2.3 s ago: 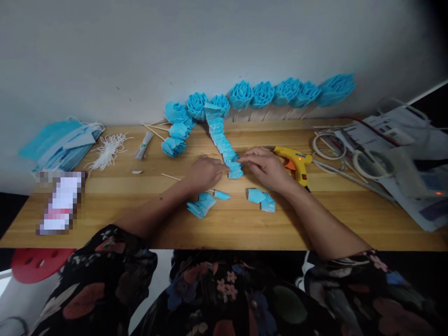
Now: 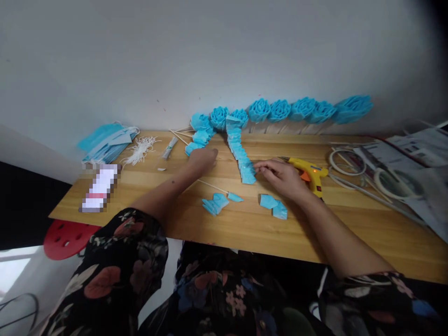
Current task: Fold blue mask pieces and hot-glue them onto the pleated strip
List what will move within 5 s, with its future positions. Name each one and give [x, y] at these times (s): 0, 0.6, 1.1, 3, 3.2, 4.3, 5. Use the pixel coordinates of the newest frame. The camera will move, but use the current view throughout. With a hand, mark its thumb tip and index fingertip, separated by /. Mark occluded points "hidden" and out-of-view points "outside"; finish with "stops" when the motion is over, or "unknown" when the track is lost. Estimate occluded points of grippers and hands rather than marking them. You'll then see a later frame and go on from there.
left hand: [214, 160]/[213, 158] [149, 150]/[146, 156] [149, 157]/[152, 155] [153, 160]/[141, 167] [150, 165]/[144, 170] [150, 167]/[148, 167] [157, 168]/[157, 169]

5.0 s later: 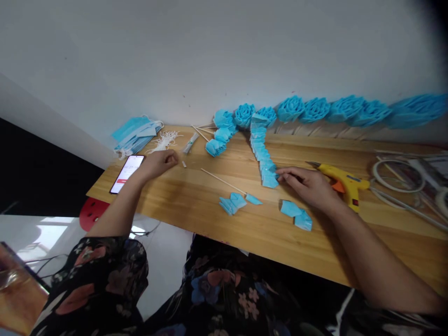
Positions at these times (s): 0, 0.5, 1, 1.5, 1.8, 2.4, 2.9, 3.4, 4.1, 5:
folded blue mask piece: [290, 208] [290, 208] [290, 208] [290, 208] [290, 208] [290, 208] [290, 208] [288, 211] [270, 180] [275, 183]
left hand: [178, 162]/[177, 163] [172, 165]/[173, 167] [174, 160]/[170, 161] [179, 151]/[176, 153] [178, 151]/[179, 151] [216, 150]/[213, 155] [269, 185]/[259, 188] [262, 181]/[255, 185] [271, 176]/[256, 187] [268, 179]/[260, 182]
right hand: [283, 175]/[274, 174] [283, 175]/[274, 174] [283, 176]/[274, 175] [283, 176]/[274, 175] [283, 176]/[274, 175] [307, 166]/[293, 161] [317, 208]/[306, 206] [290, 207]/[295, 211] [284, 187]/[273, 187] [286, 179]/[283, 188]

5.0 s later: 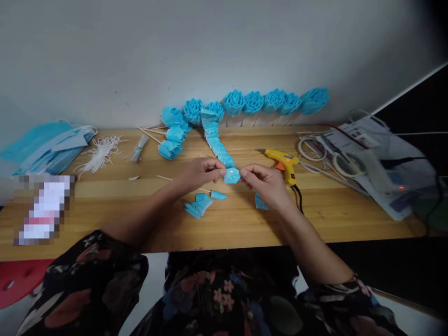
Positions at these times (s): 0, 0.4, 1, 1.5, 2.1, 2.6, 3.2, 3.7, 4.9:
folded blue mask piece: [232, 175] [222, 160] stops
yellow hot glue gun: [284, 160] [283, 161] [291, 162] [301, 162] [265, 180] [258, 182] [257, 181] [263, 180] [267, 180]
left hand: [226, 173]/[220, 177] [217, 160]/[211, 167] stops
right hand: [240, 170]/[240, 179] [291, 168]/[294, 168] unknown

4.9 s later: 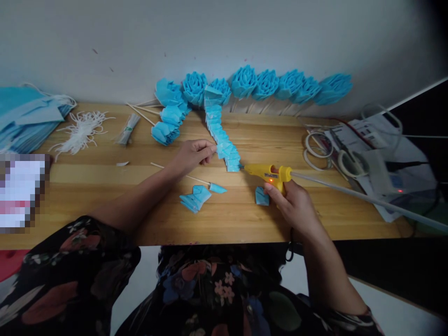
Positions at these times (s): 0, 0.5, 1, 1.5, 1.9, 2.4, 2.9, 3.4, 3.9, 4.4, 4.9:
pleated blue mask strip: [217, 131] [218, 131] [214, 131] [218, 134] [218, 134] [218, 134] [218, 134] [222, 137] [249, 138] [266, 50] [223, 72]
folded blue mask piece: [224, 149] [225, 149] [224, 149] [225, 150] [234, 160] [240, 162] [276, 147] [277, 163] [261, 120] outside outside
yellow hot glue gun: [272, 175] [294, 168] [296, 168] [305, 167] [299, 168] [304, 173] stops
left hand: [218, 148]/[211, 157] [216, 148]/[212, 157] [218, 148]/[211, 158] [218, 149]/[211, 158] [225, 159]/[219, 167] [224, 153]/[222, 163] [202, 135]/[201, 134] [196, 120]/[197, 122] [241, 108]/[223, 114] [220, 110]/[225, 118] [217, 132]/[224, 146]
right hand: [265, 184]/[267, 184] [283, 176]/[289, 188] [286, 174]/[297, 192] [296, 170]/[308, 189] [299, 164]/[292, 171] [251, 159]/[249, 165] [288, 146]/[283, 150] [293, 160]/[282, 162] [281, 116]/[272, 120] outside outside

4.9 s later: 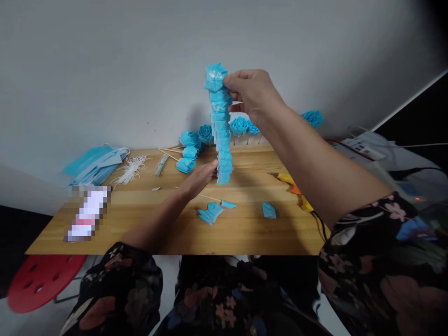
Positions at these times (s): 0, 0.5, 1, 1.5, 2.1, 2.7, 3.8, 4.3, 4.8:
pleated blue mask strip: [221, 128] [219, 153] [220, 148] [221, 148] [224, 148] stops
folded blue mask piece: [215, 78] [210, 93] [233, 143] [229, 163] stops
left hand: [221, 159]/[229, 169] [232, 162]/[227, 171] [218, 145]/[218, 151] [218, 148]/[220, 152] [221, 148]/[222, 153] [223, 149]/[225, 153] [227, 157]/[227, 148] stops
right hand: [221, 82]/[225, 86] [216, 90]/[219, 95] [238, 141]/[243, 146] [232, 161]/[236, 166] [233, 161]/[236, 165] [235, 161]/[236, 165] [234, 160]/[236, 166] [233, 159]/[233, 162] [232, 162]/[234, 161]

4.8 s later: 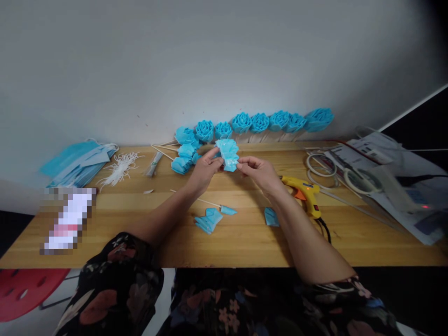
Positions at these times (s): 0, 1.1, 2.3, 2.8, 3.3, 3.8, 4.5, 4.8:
left hand: [228, 159]/[229, 147] [228, 160]/[231, 157] [229, 164]/[228, 157] stops

